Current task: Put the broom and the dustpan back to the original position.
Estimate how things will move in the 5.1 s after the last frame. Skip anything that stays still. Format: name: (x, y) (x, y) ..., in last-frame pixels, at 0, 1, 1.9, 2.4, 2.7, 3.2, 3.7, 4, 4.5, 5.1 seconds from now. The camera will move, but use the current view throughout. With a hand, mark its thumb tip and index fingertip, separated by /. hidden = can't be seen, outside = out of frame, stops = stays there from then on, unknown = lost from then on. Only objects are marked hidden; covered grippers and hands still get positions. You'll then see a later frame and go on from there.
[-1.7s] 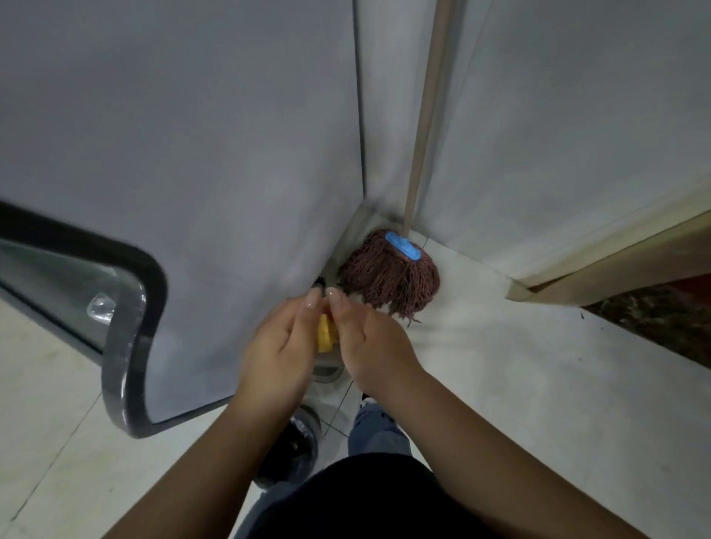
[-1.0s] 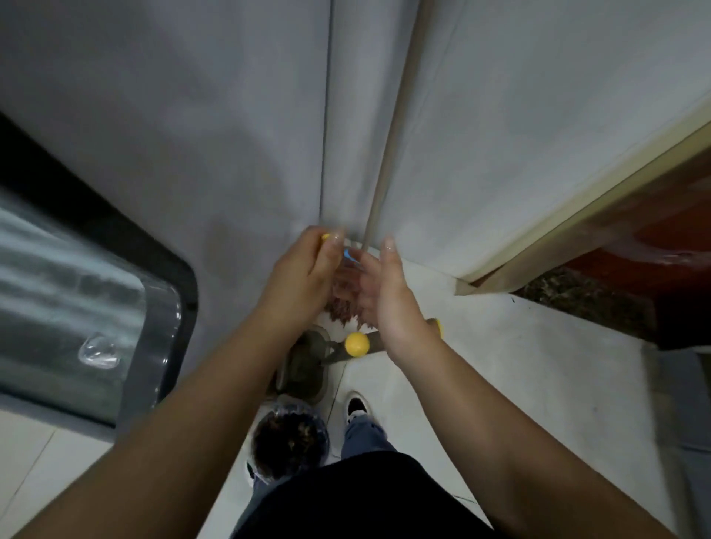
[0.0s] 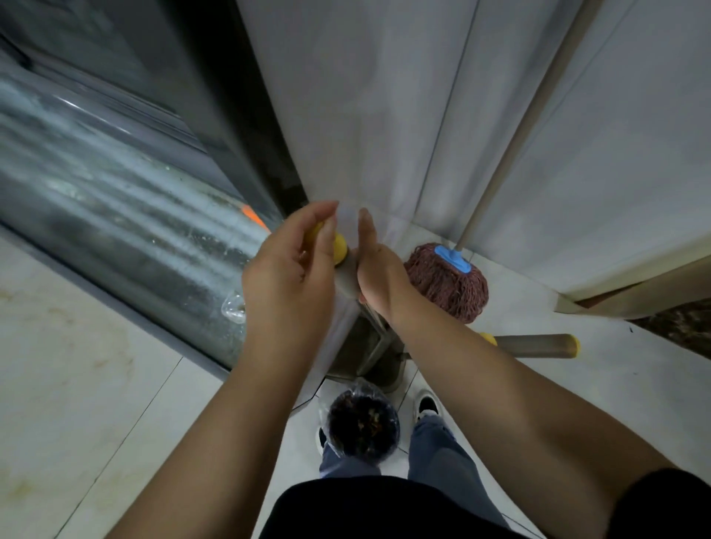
gray broom with yellow hanging loop: (367, 311) (357, 349) (383, 298) (356, 283) (353, 309) (336, 310) stops
maroon string mop with blue grip: (505, 167) (505, 167) (505, 167) (505, 167) (505, 167) (505, 167) (505, 167) (541, 40) (522, 36) outside
left hand: (328, 220)/(336, 192) (223, 346)/(153, 318) (451, 168)/(437, 161) (400, 173)/(381, 139) (384, 245)/(336, 200) (393, 300)/(341, 261) (577, 144)/(555, 129) (607, 50)/(582, 54) (595, 28)/(603, 27) outside
right hand: (360, 209)/(331, 261) (284, 308)/(262, 332) (429, 213)/(380, 244) (425, 168)/(377, 197) (422, 188)/(376, 217) (505, 221)/(438, 255) (588, 129)/(553, 161) (583, 38)/(572, 56) (551, 17)/(551, 34) outside

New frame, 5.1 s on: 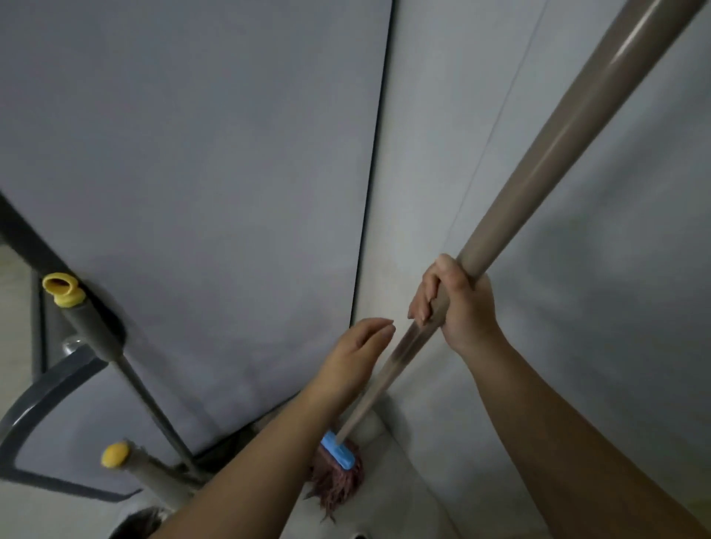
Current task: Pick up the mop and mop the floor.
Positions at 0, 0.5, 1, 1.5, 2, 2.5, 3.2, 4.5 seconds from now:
maroon string mop with blue grip: (450, 289) (540, 432) hidden hidden hidden hidden hidden hidden
left hand: (388, 323)/(398, 322) (504, 529)/outside unknown

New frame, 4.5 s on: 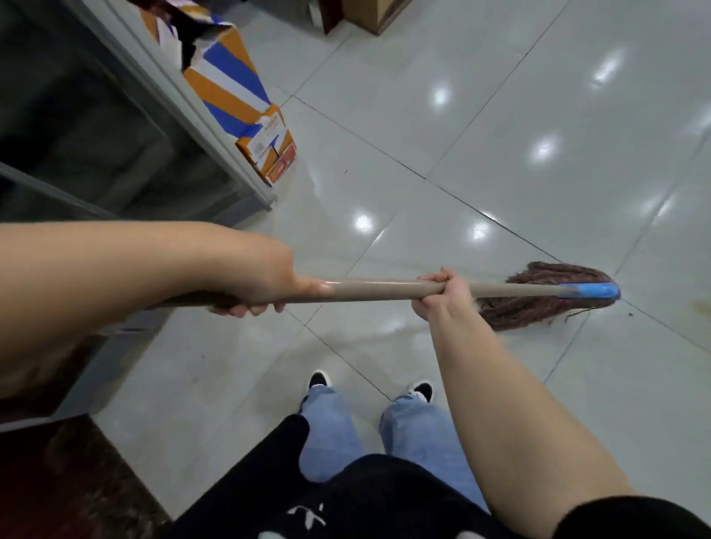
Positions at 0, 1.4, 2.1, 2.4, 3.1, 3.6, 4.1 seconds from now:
maroon string mop with blue grip: (417, 290) (514, 257) (615, 300) outside outside (634, 347) (634, 339)
left hand: (334, 289)/(271, 314) (488, 221)/(460, 225) (586, 246)/(539, 227) outside outside (609, 287)/(571, 264) (620, 285)/(581, 266)
right hand: (432, 269)/(442, 277) (528, 272)/(517, 259) (615, 317)/(606, 304) outside outside (630, 354)/(605, 342) (629, 358)/(617, 341)

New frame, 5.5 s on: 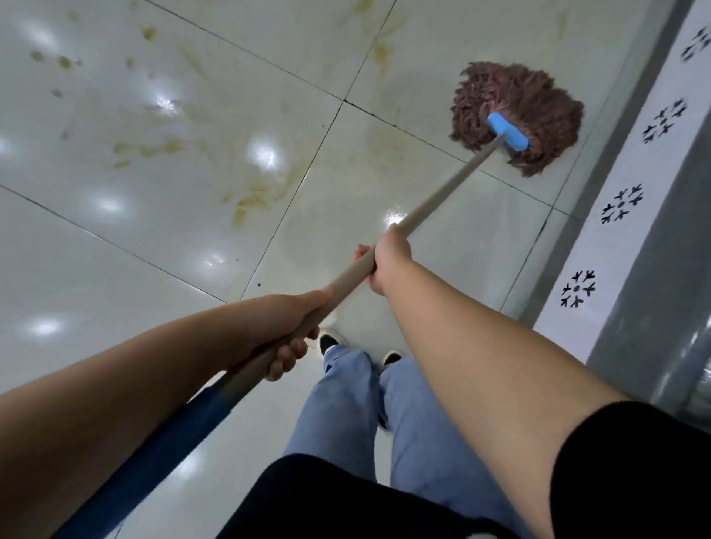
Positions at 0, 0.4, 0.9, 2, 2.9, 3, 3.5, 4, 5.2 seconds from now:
maroon string mop with blue grip: (372, 259) (422, 211) outside (451, 112) outside outside outside outside outside
left hand: (336, 291)/(312, 335) (406, 223)/(386, 271) outside (441, 128)/(436, 161) outside outside outside outside outside
right hand: (386, 225)/(371, 240) (428, 187)/(413, 199) outside (448, 102)/(435, 112) outside outside outside outside outside

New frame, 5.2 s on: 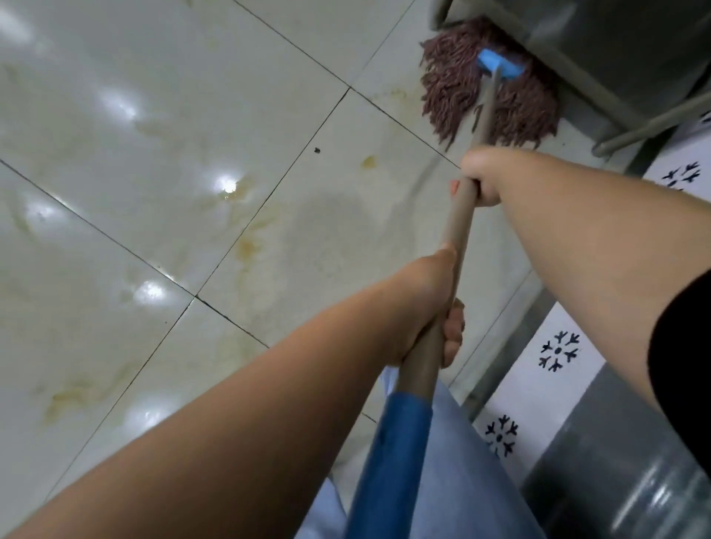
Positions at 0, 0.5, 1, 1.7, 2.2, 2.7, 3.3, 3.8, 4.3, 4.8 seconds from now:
maroon string mop with blue grip: (461, 217) (264, 400) (222, 505) (372, 176) (262, 282) (132, 442) outside outside outside outside
left hand: (460, 247)/(458, 306) (187, 524)/outside outside (372, 217)/(389, 273) (241, 298)/(244, 382) (79, 502)/outside outside outside outside outside/(516, 34)
right hand: (464, 172)/(459, 175) (294, 336)/(280, 351) (252, 421)/(263, 408) (358, 126)/(362, 147) (279, 217)/(264, 241) (174, 345)/(150, 385) outside outside outside (389, 19)/(395, 49)

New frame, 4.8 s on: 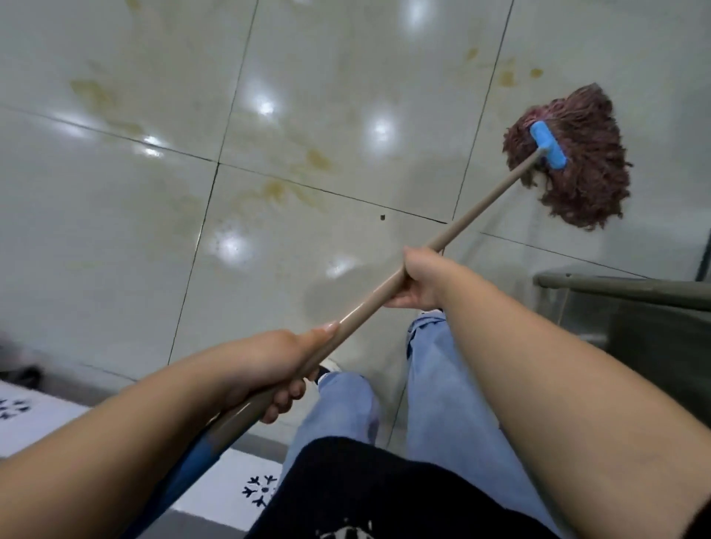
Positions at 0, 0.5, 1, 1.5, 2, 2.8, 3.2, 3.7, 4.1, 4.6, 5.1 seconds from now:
maroon string mop with blue grip: (394, 284) (332, 336) (530, 59) (495, 55) (260, 318) (584, 1) outside outside hidden hidden hidden
left hand: (342, 323)/(312, 377) (278, 415)/(270, 486) (532, 58)/(531, 98) (485, 59)/(474, 102) (165, 396)/(122, 464) outside/(610, 7) outside outside unknown
right hand: (401, 261)/(387, 273) (343, 297)/(347, 306) (524, 39)/(520, 46) (494, 48)/(485, 60) (267, 298)/(273, 318) outside outside outside unknown

